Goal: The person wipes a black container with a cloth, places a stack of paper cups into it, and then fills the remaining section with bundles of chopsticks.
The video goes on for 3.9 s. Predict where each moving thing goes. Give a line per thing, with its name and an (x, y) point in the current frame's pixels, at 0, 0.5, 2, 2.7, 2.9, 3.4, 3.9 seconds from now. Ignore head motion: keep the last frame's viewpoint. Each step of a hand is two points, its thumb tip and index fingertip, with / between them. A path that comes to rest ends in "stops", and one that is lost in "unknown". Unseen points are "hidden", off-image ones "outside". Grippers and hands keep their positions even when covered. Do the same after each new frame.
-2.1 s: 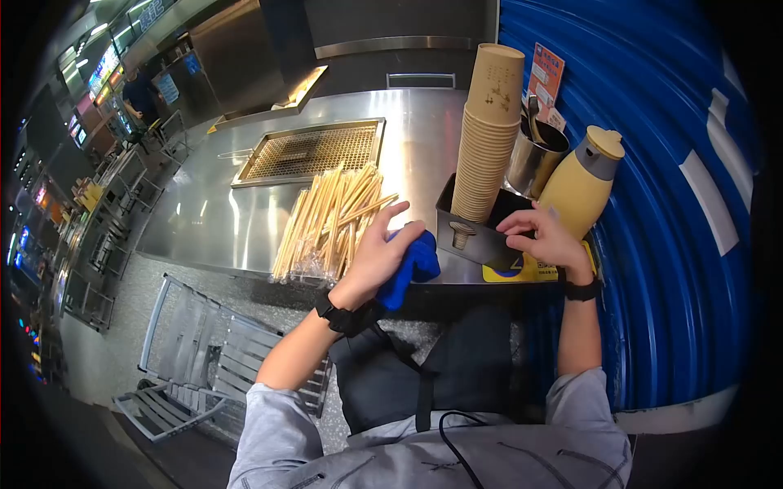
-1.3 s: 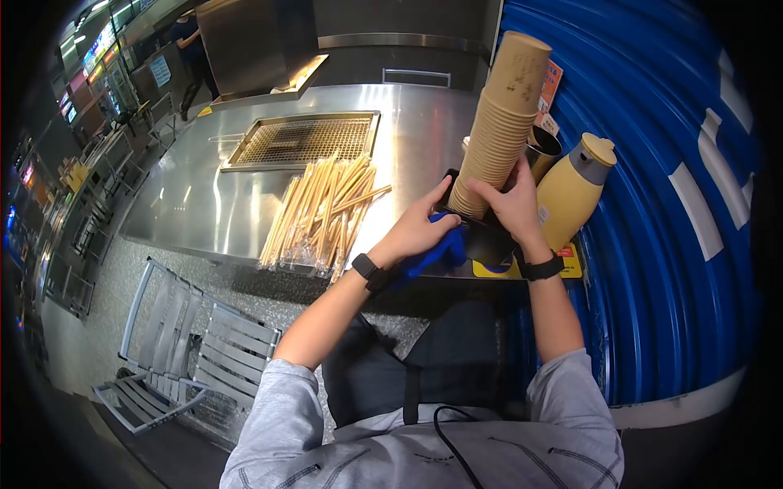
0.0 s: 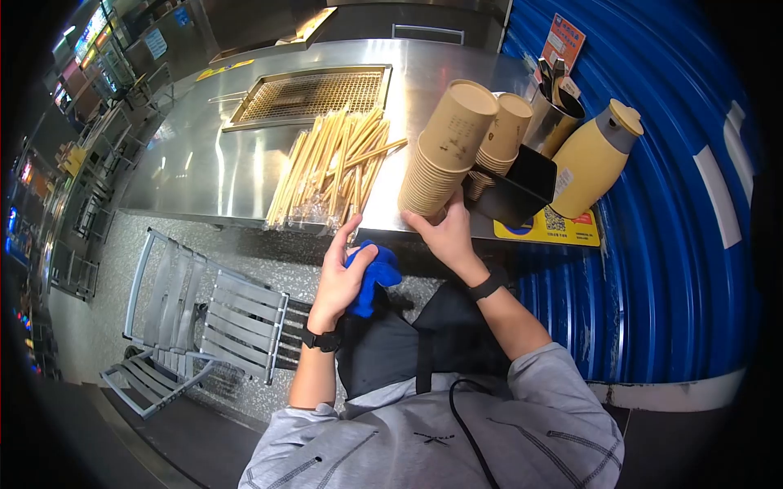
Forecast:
black plastic container: (510, 189) (510, 189) (525, 269) (482, 270) (448, 265) (409, 259) (386, 260)
blue cloth: (374, 275) (389, 278) (432, 251) (370, 263) (340, 254) (360, 333) (352, 332)
taller stack of paper cups: (445, 153) (421, 160) stops
shorter stack of paper cups: (499, 143) (499, 143) (578, 276) (504, 268) (485, 267) (521, 222) (552, 191)
left hand: (374, 250)/(360, 219) (388, 253)/(378, 228) (492, 312)/(470, 248) (432, 316)/(387, 244) (413, 319)/(381, 259) (378, 310)/(367, 283) (363, 307)/(352, 280)
right hand: (407, 214)/(439, 175) (406, 214)/(442, 177) (565, 318)/(559, 264) (527, 268)/(491, 251) (524, 267)/(485, 250) (567, 238)/(531, 219) (583, 200)/(563, 183)

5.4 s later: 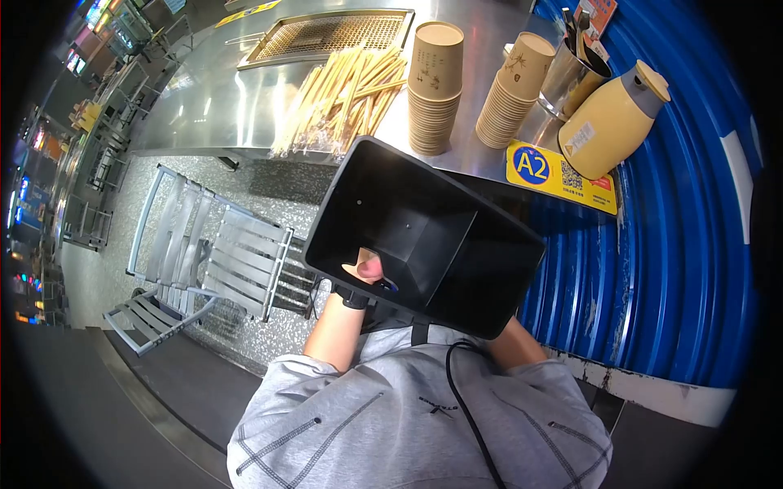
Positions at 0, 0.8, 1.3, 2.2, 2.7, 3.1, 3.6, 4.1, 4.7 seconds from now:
black plastic container: (422, 238) (447, 233) (498, 285) (474, 279) (436, 259) (486, 244) (498, 278) (468, 231) (483, 228)
blue cloth: (384, 285) (555, 279) (540, 286) (519, 295) (494, 317) (498, 317) (474, 327) (452, 337) (521, 336)
left hand: (360, 239)/(376, 213) (371, 237)/(446, 219) (464, 280)/(472, 240) (440, 261)/(451, 241) (386, 233)/(420, 229) (442, 257)/(447, 230) (472, 277)/(469, 249) (422, 224)/(428, 212) (405, 221)/(434, 214)
right hand: (439, 242)/(416, 241) (572, 294)/(566, 272) (467, 383)/(464, 332) (459, 357)/(451, 319) (487, 356)/(489, 336) (469, 315)/(472, 294) (454, 354)/(446, 314) (454, 348)/(454, 328) (529, 349)/(527, 318)

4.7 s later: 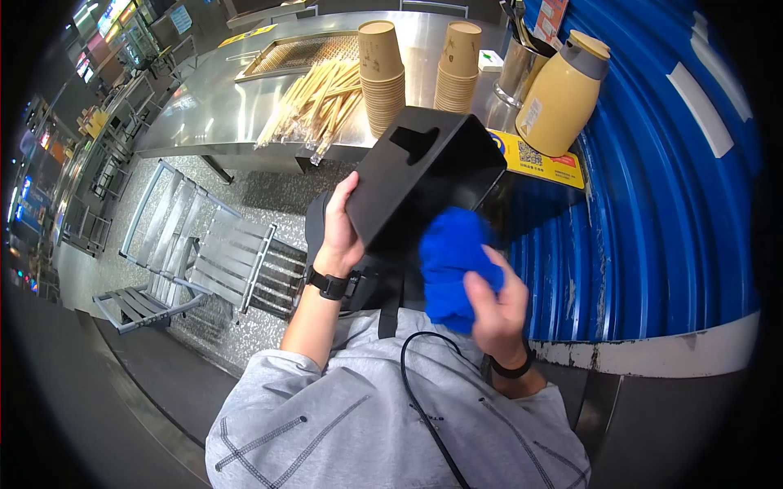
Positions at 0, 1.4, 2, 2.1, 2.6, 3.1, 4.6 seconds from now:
black plastic container: (423, 181) (445, 209) (399, 265) (404, 269) (442, 246) (426, 218) (436, 227)
blue cloth: (458, 265) (443, 305) hidden hidden hidden (452, 267) (462, 277)
left hand: (349, 174)/(378, 171) (379, 212)/(394, 183) (342, 204)/(405, 198) (350, 205)/(414, 196) (415, 245)/(382, 176) (391, 205)/(390, 194) (405, 219)/(394, 202)
right hand: (469, 279)/(463, 247) (465, 255)/(439, 252) (412, 277)/(412, 256) (415, 277)/(417, 254) (447, 267)/(452, 248) (461, 259)/(456, 243) (448, 244)/(456, 221)

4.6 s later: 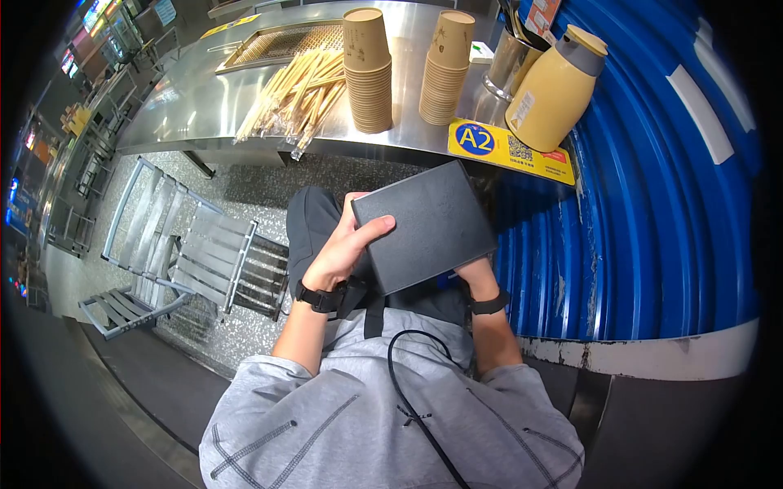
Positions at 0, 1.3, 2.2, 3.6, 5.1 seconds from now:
black plastic container: (423, 226) (393, 199) (429, 206) (431, 224) (414, 194)
blue cloth: (450, 276) (438, 249) (424, 304) (413, 313) (441, 232)
left hand: (390, 219)/(379, 200) (348, 192)/(351, 181) (385, 203)/(382, 193) (397, 207)/(381, 202) (357, 186)/(362, 185)
right hand: (435, 242)/(444, 218) (433, 261)/(429, 239) (465, 256)/(406, 208) (374, 308)/(379, 248) (405, 248)/(398, 241)

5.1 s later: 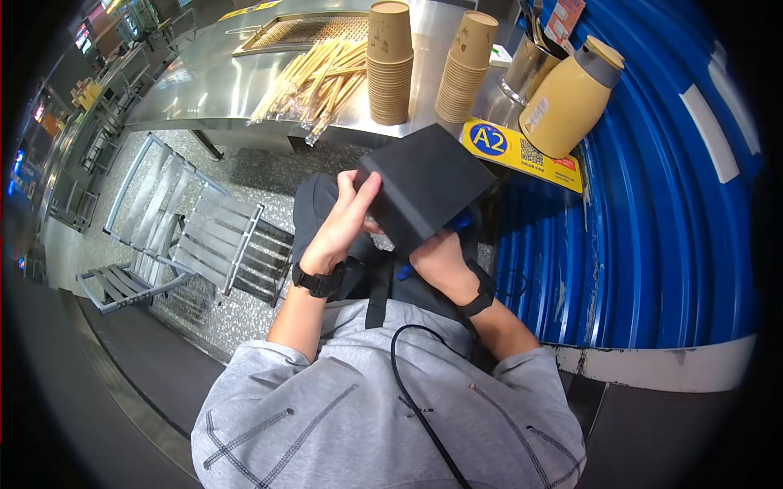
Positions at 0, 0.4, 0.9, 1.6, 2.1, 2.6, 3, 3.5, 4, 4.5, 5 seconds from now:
black plastic container: (427, 187) (422, 220) (432, 247) (427, 242) (418, 217) (410, 211) (398, 193) (396, 187) (410, 196) (398, 203) (390, 185)
blue cloth: (450, 227) (442, 278) (450, 287) (452, 318) (440, 271) (454, 248) (502, 255) (497, 249) (443, 241) (431, 260) (487, 179)
left hand: (372, 174)/(376, 174) (382, 207)/(384, 182) (402, 223)/(410, 201) (399, 211)/(409, 212) (375, 186)/(391, 191) (365, 184)/(389, 194) (338, 172)/(375, 177) (341, 175)/(380, 179) (356, 177)/(386, 186) (340, 175)/(367, 182) (349, 176)/(378, 189)
right hand: (413, 240)/(406, 233) (454, 232)/(443, 199) (502, 268)/(452, 222) (412, 327)/(403, 277) (418, 322)/(419, 254) (456, 260)/(451, 246) (563, 233)/(534, 205) (454, 353)/(452, 253) (381, 316)/(387, 256) (416, 287)/(413, 273) (496, 223)/(504, 132)

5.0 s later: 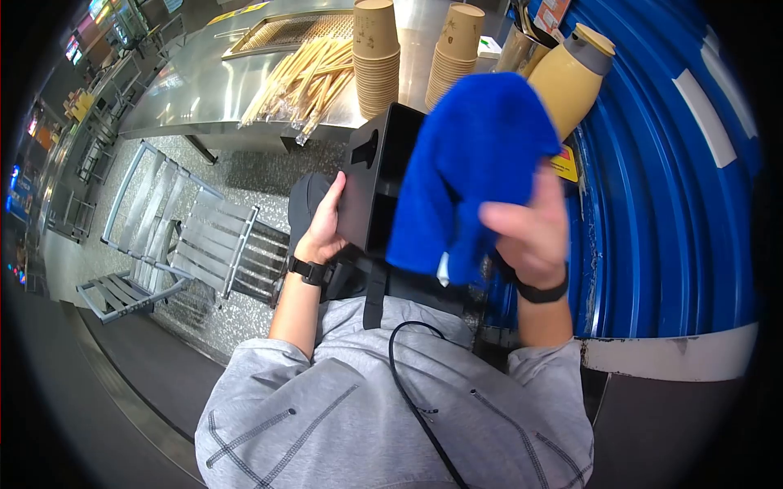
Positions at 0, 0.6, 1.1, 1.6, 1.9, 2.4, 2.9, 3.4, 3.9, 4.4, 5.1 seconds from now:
black plastic container: (382, 181) (399, 203) (425, 227) (423, 238) (421, 230) (421, 243) (422, 242) (418, 246) (429, 244) (439, 234) (437, 235)
blue cloth: (475, 171) (442, 213) (445, 263) (439, 290) (453, 278) (438, 298) (429, 213) (427, 218) (431, 222) (436, 212) (436, 215)
left hand: (340, 174)/(370, 186) (360, 183)/(388, 194) (386, 204)/(394, 191) (394, 211)/(397, 219) (387, 207)/(392, 216) (395, 218)/(393, 220) (395, 220)/(397, 217) (394, 227)/(388, 206) (393, 224)/(396, 211) (400, 226)/(400, 196) (400, 221)/(401, 204)
right hand: (485, 215)/(490, 122) (454, 177)/(450, 172) (416, 213)/(407, 185) (416, 242)/(407, 217) (418, 226)/(406, 214) (425, 248)/(414, 236) (429, 240)/(421, 225) (430, 239)/(420, 225) (433, 244)/(431, 237) (429, 224)/(429, 203) (430, 240)/(421, 223)

